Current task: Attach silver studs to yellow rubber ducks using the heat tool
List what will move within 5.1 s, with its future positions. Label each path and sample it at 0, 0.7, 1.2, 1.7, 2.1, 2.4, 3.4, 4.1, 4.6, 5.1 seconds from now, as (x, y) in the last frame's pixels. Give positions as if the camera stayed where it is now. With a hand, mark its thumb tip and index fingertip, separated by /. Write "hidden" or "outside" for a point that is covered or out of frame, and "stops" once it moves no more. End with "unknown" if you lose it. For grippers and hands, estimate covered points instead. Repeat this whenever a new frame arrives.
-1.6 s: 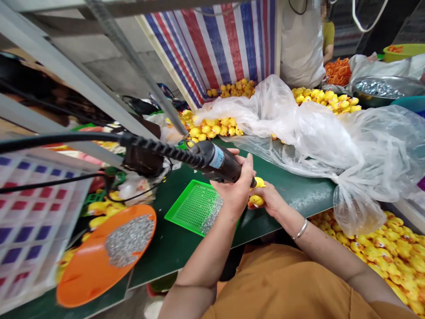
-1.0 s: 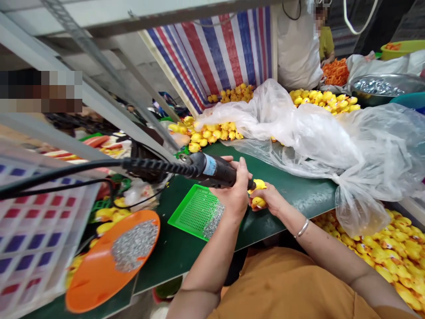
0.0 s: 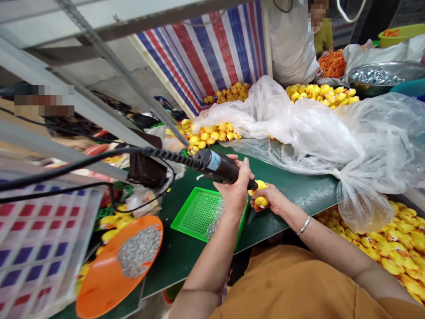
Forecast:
black corded electric tool: (222, 167) (236, 168) (233, 164) (234, 165) (234, 161) (235, 160) (200, 157) (206, 146) (203, 150) (203, 150)
yellow rubber duck toy: hidden hidden hidden hidden hidden hidden hidden (274, 133) (274, 156) (259, 188)
left hand: (248, 158)/(233, 159) (254, 158)/(244, 163) (252, 155)/(240, 157) (254, 157)/(242, 161) (256, 159)/(244, 161) (255, 158)/(242, 160) (218, 148)/(208, 148) (224, 156)/(215, 150) (217, 166)/(202, 153) (258, 192)/(255, 178)
right hand: (252, 197)/(252, 190) (255, 195)/(257, 188) (254, 194)/(256, 188) (254, 195)/(255, 190) (255, 197)/(254, 193) (254, 197)/(253, 191) (260, 198)/(262, 188) (280, 141)/(277, 132) (274, 167)/(274, 160) (260, 206)/(265, 187)

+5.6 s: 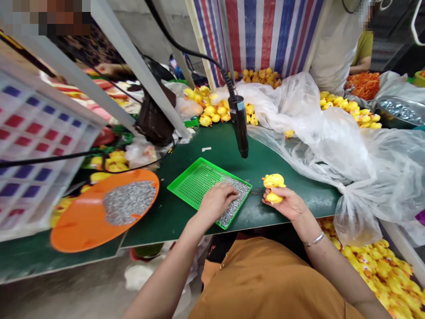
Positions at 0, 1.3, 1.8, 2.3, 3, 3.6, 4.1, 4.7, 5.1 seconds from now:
black corded electric tool: (239, 124) (239, 124) (239, 124) (239, 124) (239, 124) (239, 124) (239, 124) (239, 124) (248, 128)
yellow rubber duck toy: (274, 188) (272, 197) (271, 196) (270, 197) (271, 199) (277, 191) stops
left hand: (236, 195)/(237, 198) (260, 192)/(259, 193) (266, 194)/(266, 197) (267, 195)/(268, 196) (268, 196)/(270, 196) (238, 194)/(236, 198) (268, 196)/(270, 196) (272, 195)/(263, 183) (262, 136)/(249, 125)
right hand: (272, 190)/(270, 186) (266, 204)/(263, 193) (265, 211)/(262, 194) (263, 214)/(262, 198) (263, 213)/(262, 201) (272, 191)/(270, 186) (272, 185)/(271, 183) (271, 189)/(270, 186) (267, 185)/(270, 184)

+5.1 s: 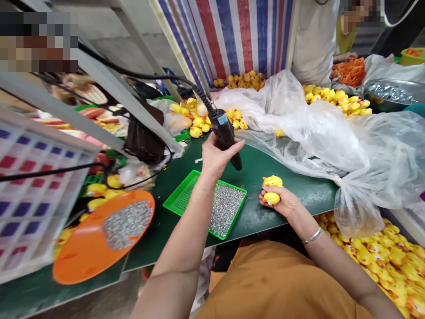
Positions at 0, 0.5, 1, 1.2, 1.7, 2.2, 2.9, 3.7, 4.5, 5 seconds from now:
black corded electric tool: (225, 136) (225, 157) (233, 160) (236, 159) (252, 160) (243, 174) (232, 166) (242, 169) (218, 131) (217, 126)
yellow rubber duck toy: (280, 134) (280, 134) (280, 134) (280, 134) (280, 134) (280, 134) (280, 134) (280, 134) (280, 134) (280, 145)
left hand: (245, 140)/(232, 131) (251, 152)/(240, 146) (258, 156)/(247, 150) (260, 154)/(248, 151) (275, 156)/(263, 157) (268, 168)/(257, 169) (259, 158)/(245, 155) (266, 162)/(250, 162) (233, 141)/(218, 133) (230, 146)/(215, 135)
right hand: (261, 188)/(265, 187) (262, 180)/(266, 178) (264, 182)/(266, 177) (264, 181)/(266, 178) (265, 183)/(267, 177) (262, 188)/(263, 184) (257, 192)/(257, 192) (257, 196)/(256, 196) (335, 188)/(327, 185) unknown

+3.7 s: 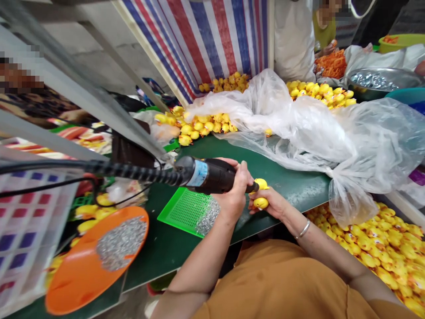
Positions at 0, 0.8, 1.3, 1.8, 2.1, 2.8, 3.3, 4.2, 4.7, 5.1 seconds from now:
black corded electric tool: (215, 175) (203, 139) (204, 137) (196, 139) (203, 139) stops
yellow rubber duck toy: (268, 132) (268, 132) (270, 144) (271, 155) (271, 167) (255, 195) (254, 199) (254, 199) stops
left hand: (249, 164)/(236, 165) (221, 145)/(205, 139) (219, 151)/(203, 141) (213, 154)/(192, 144) (226, 166)/(213, 152) (230, 204)/(231, 208) (231, 202)/(235, 199) (230, 197)/(231, 197) (248, 198)/(252, 195) (249, 196)/(251, 190)
right hand: (252, 197)/(250, 197) (325, 180)/(319, 178) unknown

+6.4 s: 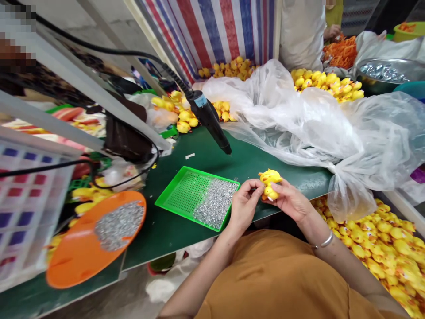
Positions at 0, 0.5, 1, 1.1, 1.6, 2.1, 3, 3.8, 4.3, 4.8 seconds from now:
black corded electric tool: (211, 121) (211, 121) (211, 121) (211, 121) (211, 121) (211, 121) (211, 121) (211, 121) (211, 121) (199, 125)
yellow rubber duck toy: (270, 184) (273, 184) (271, 184) (271, 184) (268, 187) (268, 186) (264, 188) (261, 186) (268, 186) (267, 178)
green tray of silver studs: (198, 198) (198, 198) (198, 192) (197, 188) (196, 184) stops
left hand: (263, 187)/(262, 188) (235, 188)/(237, 188) (229, 208)/(230, 206) (225, 201)/(225, 200) (229, 216)/(232, 214) (225, 215)/(226, 208) (236, 209)/(239, 208) (239, 191)/(242, 184) (221, 173)/(214, 164) (229, 131)/(215, 120)
right hand: (269, 184)/(266, 175) (271, 185)/(270, 175) (268, 186)/(268, 171) (268, 187)/(268, 171) (267, 189)/(266, 176) (267, 189)/(267, 178) (263, 191)/(262, 180) (259, 187)/(257, 176) (265, 187)/(264, 176) (260, 177)/(260, 172)

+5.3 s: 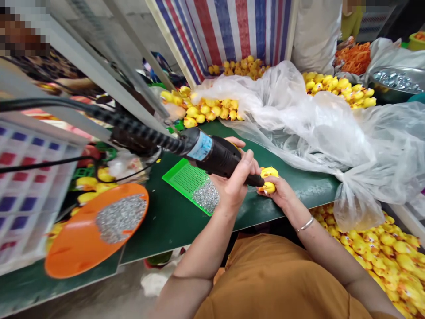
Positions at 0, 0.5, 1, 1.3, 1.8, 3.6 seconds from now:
black corded electric tool: (221, 157) (249, 150) (235, 150) (223, 151) (252, 147) (253, 143)
left hand: (254, 151)/(243, 146) (276, 149)/(267, 154) unknown

